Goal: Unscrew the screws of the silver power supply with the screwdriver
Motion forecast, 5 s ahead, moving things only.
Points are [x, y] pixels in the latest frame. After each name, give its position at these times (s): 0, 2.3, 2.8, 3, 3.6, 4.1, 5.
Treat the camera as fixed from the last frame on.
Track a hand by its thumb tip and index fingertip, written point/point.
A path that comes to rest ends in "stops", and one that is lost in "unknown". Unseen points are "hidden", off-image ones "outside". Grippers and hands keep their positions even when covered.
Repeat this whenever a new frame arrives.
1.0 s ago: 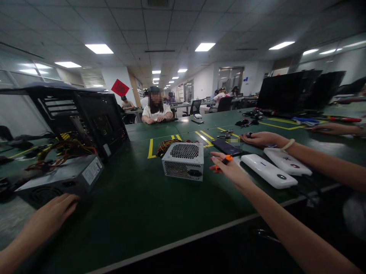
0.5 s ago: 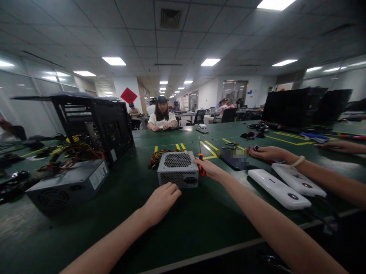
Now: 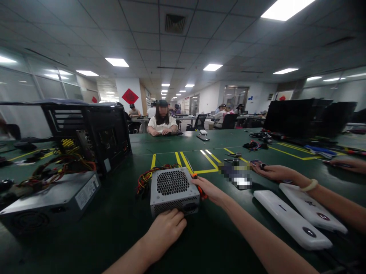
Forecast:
orange and black screwdriver: [196, 178] [218, 210] [221, 225] [218, 227] [207, 246] [207, 249] [210, 246]
left hand: [181, 226]/[184, 226] [160, 211]/[164, 199] [178, 225]/[181, 221] [177, 223]/[179, 224] [180, 210]/[180, 214] [180, 212]/[180, 215] [182, 215]/[184, 207]
right hand: [190, 180]/[187, 181] [219, 228]/[214, 208] [221, 237]/[223, 225] [221, 239]/[221, 227] [216, 261]/[209, 245] [216, 265]/[209, 250] [218, 262]/[212, 246]

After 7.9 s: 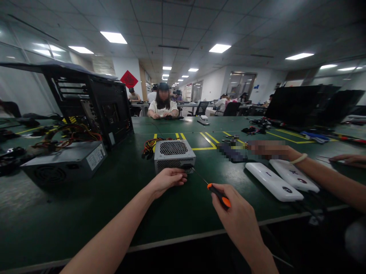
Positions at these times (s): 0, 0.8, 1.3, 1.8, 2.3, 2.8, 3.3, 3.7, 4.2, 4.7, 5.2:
left hand: [184, 176]/[188, 172] [189, 176]/[193, 171] [192, 176]/[196, 171] [193, 175]/[197, 170] [187, 169]/[191, 171] [187, 172]/[190, 170] [187, 172]/[187, 168] [190, 174]/[191, 170] [192, 176]/[196, 171] stops

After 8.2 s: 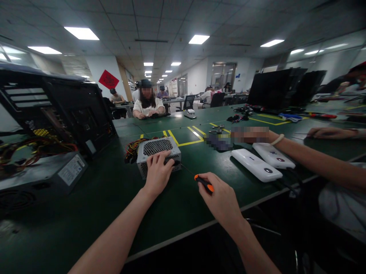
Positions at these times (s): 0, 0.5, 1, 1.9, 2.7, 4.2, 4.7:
orange and black screwdriver: [197, 177] [195, 178] [193, 181] [194, 181] [205, 176] [200, 188] [203, 184]
left hand: [172, 166]/[174, 164] [171, 166]/[174, 163] [173, 168]/[174, 162] [165, 167]/[168, 164] [187, 176]/[189, 177] [176, 174]/[180, 162] [177, 172]/[180, 170]
right hand: [202, 183]/[199, 179] [200, 184]/[197, 180] [199, 186]/[194, 182] [200, 186]/[197, 181] [211, 182]/[208, 176] [211, 196]/[199, 190] [209, 189]/[204, 184]

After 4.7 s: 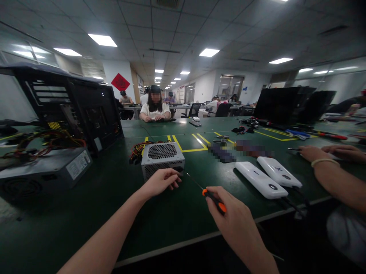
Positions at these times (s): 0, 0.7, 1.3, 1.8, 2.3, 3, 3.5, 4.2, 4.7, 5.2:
silver power supply with honeycomb grille: [162, 160] [162, 160] [162, 160] [163, 160] [162, 161] [160, 161] [160, 161] [157, 162] [157, 162] [153, 162]
orange and black screwdriver: [205, 193] [197, 189] [196, 188] [195, 187] [194, 189] [189, 190] [187, 189] [179, 194] [182, 191] [176, 195]
left hand: [179, 178]/[183, 176] [179, 180]/[182, 174] [180, 180]/[183, 174] [174, 173]/[177, 159] [171, 173]/[173, 159] [170, 174]/[170, 160] [170, 173]/[170, 160] [168, 175]/[168, 161] [169, 174]/[167, 161] [166, 176]/[163, 162]
right hand: [212, 199]/[206, 193] [202, 195]/[199, 188] [200, 194]/[198, 188] [198, 193]/[197, 189] [197, 194]/[195, 188] [194, 198]/[192, 193] [192, 202]/[186, 192] [178, 208]/[169, 199] [186, 203]/[182, 197] [179, 209]/[178, 196]

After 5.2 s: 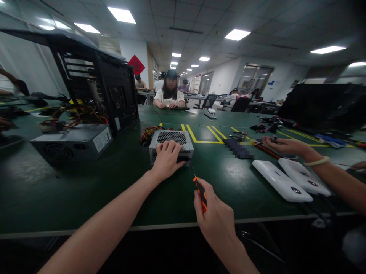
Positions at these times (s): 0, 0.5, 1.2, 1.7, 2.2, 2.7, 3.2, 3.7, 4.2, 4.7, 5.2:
right hand: [199, 193]/[198, 181] [203, 192]/[197, 192] [195, 191]/[191, 187] [200, 191]/[194, 191] [202, 190]/[196, 188] [200, 187]/[193, 182] [203, 185]/[200, 177] [200, 189]/[195, 178] [200, 188]/[194, 180] [201, 186]/[198, 176] [203, 186]/[198, 177]

